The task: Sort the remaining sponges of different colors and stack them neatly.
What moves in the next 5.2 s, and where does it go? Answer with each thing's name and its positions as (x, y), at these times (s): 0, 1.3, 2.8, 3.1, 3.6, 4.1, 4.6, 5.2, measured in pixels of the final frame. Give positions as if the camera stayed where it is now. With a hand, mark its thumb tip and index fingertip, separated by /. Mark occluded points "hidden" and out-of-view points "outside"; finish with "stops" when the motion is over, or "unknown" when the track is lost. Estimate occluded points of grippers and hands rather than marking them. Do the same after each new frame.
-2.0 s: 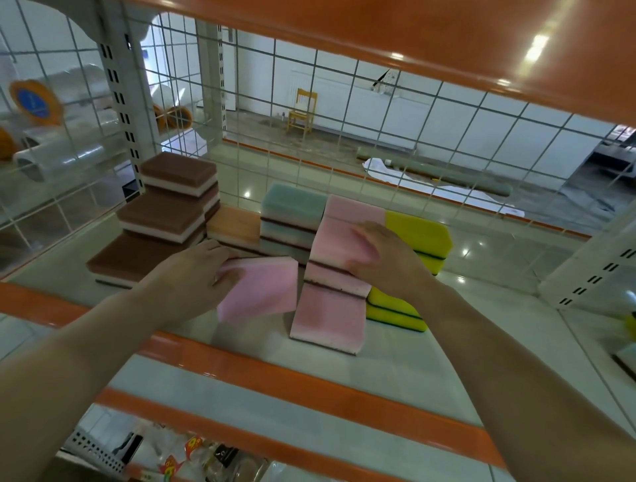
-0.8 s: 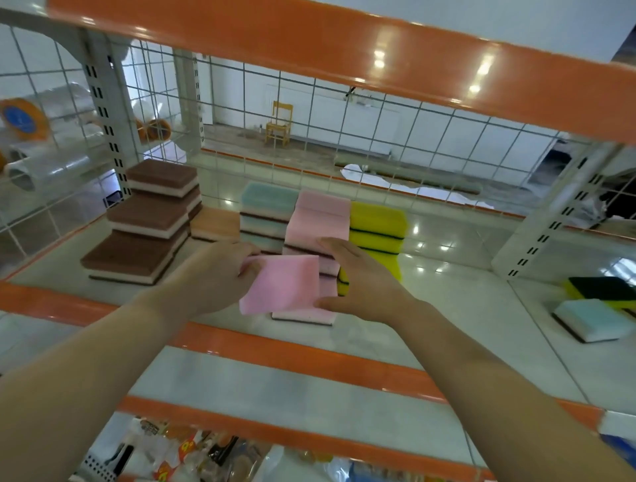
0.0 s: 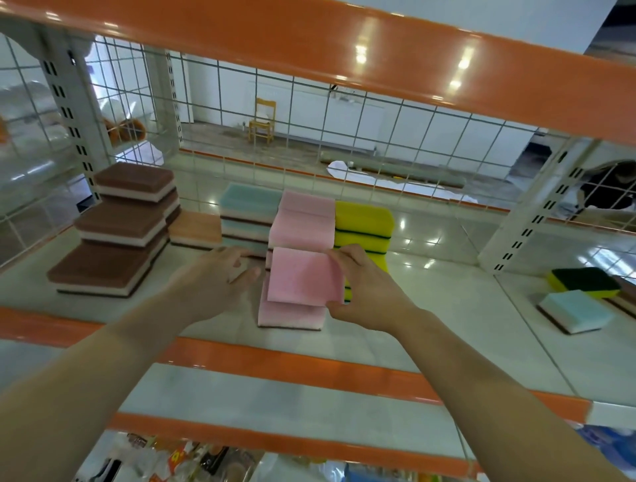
pink sponge: (305, 277) (295, 282) (283, 281) (283, 281) hidden hidden hidden hidden
left hand: (257, 264)/(248, 252) (279, 293)/(280, 283) (391, 312)/(383, 295) (476, 343)/(471, 321) (610, 404)/(593, 371) (627, 375)/(612, 345) (607, 330)/(592, 292) (613, 331)/(582, 302)
right hand: (324, 302)/(321, 247) (308, 298)/(308, 265) (422, 340)/(419, 307) (522, 373)/(512, 339) outside outside outside outside

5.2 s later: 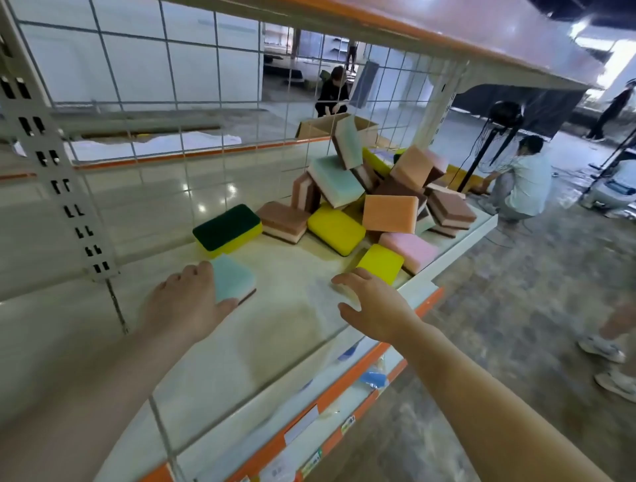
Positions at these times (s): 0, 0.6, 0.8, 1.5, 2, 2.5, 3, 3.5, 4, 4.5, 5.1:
light blue sponge: (227, 280) (315, 254) (333, 248) (339, 241) (341, 244) (341, 253) (329, 259) (330, 266) (324, 276) (313, 297) (300, 372)
pink sponge: (408, 250) (408, 250) (408, 250) (407, 248) (410, 245) (420, 256) (405, 251) (415, 272) (418, 278) (417, 290) (400, 337)
left hand: (238, 293)/(207, 269) (336, 264)/(302, 234) (353, 256)/(324, 228) (361, 248)/(335, 219) (363, 251)/(336, 220) (364, 263)/(335, 230) (350, 271)/(320, 237) (349, 280)/(319, 242) (341, 291)/(312, 254) (331, 318)/(303, 278) (324, 408)/(284, 353)
right hand: (335, 298)/(328, 270) (391, 282)/(382, 253) (406, 273)/(397, 247) (407, 262)/(420, 242) (412, 260)/(425, 238) (425, 269)/(436, 252) (411, 263)/(425, 252) (422, 282)/(436, 268) (421, 290)/(441, 278) (419, 304)/(442, 292) (409, 366)/(430, 335)

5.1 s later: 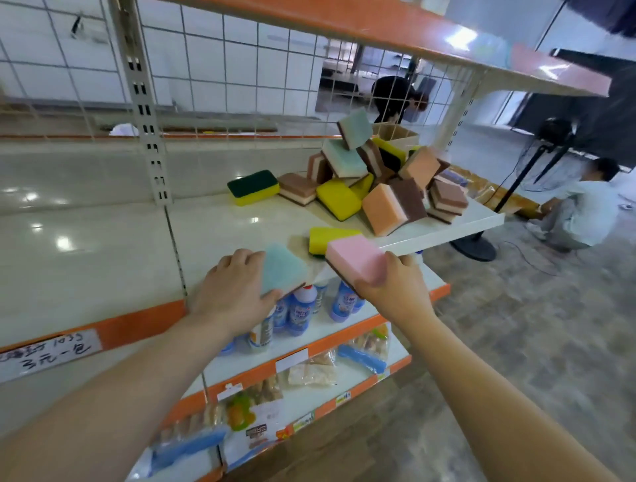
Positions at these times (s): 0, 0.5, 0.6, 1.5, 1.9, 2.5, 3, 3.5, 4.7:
light blue sponge: (278, 271) (151, 316) (114, 326) outside outside outside outside outside hidden
pink sponge: (357, 260) (259, 276) (232, 282) outside outside outside outside outside outside
left hand: (284, 281)/(265, 245) (163, 325)/(133, 287) (129, 336)/(97, 296) outside outside unknown
right hand: (356, 276)/(381, 264) (261, 299)/(287, 268) (232, 305)/(261, 271) outside outside outside outside outside outside

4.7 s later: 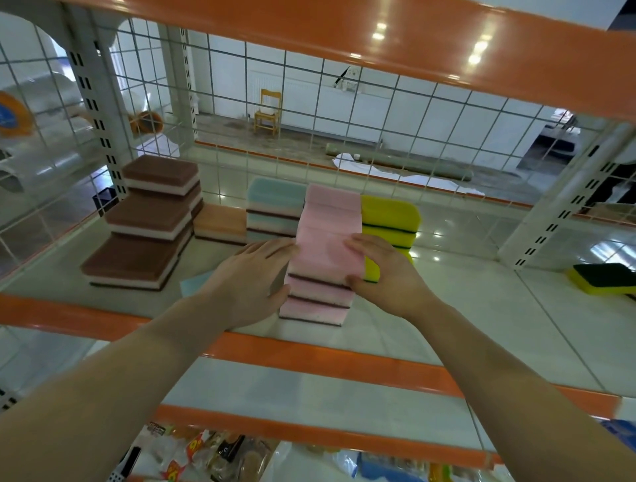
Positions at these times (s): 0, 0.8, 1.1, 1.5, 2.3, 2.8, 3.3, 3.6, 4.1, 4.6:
light blue sponge: (204, 286) (234, 290) (235, 284) (231, 272) (261, 254) stops
left hand: (293, 281)/(301, 235) (261, 279)/(263, 244) (245, 293)/(239, 269) (247, 284)/(247, 257) (267, 271)/(274, 238) (269, 270)/(276, 238) (271, 269)/(277, 236) (271, 270)/(275, 236) (266, 266)/(271, 233) (263, 279)/(271, 269)
right hand: (345, 277)/(345, 237) (320, 265)/(314, 231) (309, 241)/(303, 217) (301, 223)/(305, 204) (301, 220)/(312, 230) (301, 221)/(311, 223) (299, 221)/(310, 221) (299, 222)/(310, 221) (300, 214)/(309, 203) (304, 233)/(310, 241)

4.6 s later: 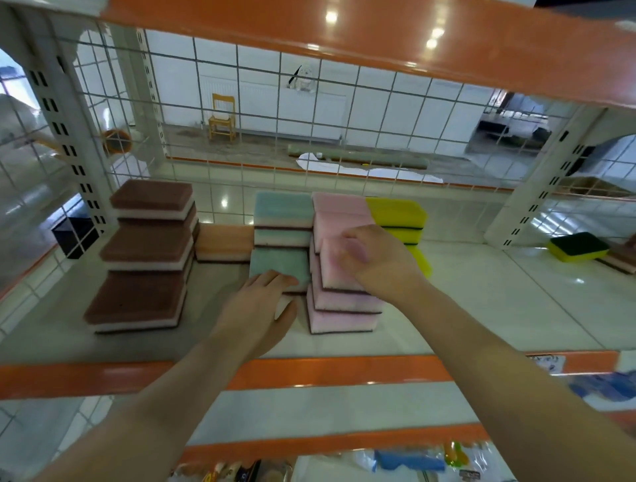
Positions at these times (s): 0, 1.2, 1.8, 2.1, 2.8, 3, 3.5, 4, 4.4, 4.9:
left hand: (298, 299)/(297, 286) (615, 443)/(607, 401) outside outside outside outside outside outside outside/(631, 274) outside/(626, 270)
right hand: (333, 246)/(336, 252) outside outside outside outside outside outside outside outside outside

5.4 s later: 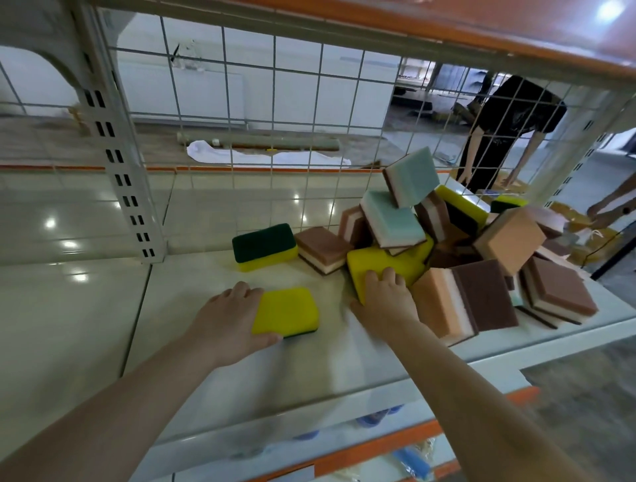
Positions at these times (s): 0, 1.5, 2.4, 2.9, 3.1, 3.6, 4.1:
yellow sponge: (284, 312) (220, 339) outside outside outside outside outside
yellow sponge: (373, 272) (320, 312) (145, 370) (47, 404) (5, 415) outside outside
left hand: (290, 328)/(272, 277) (221, 357)/(201, 306) outside outside outside outside outside
right hand: (350, 295)/(368, 277) (301, 342)/(327, 305) (81, 425)/(145, 355) outside/(37, 380) outside outside outside

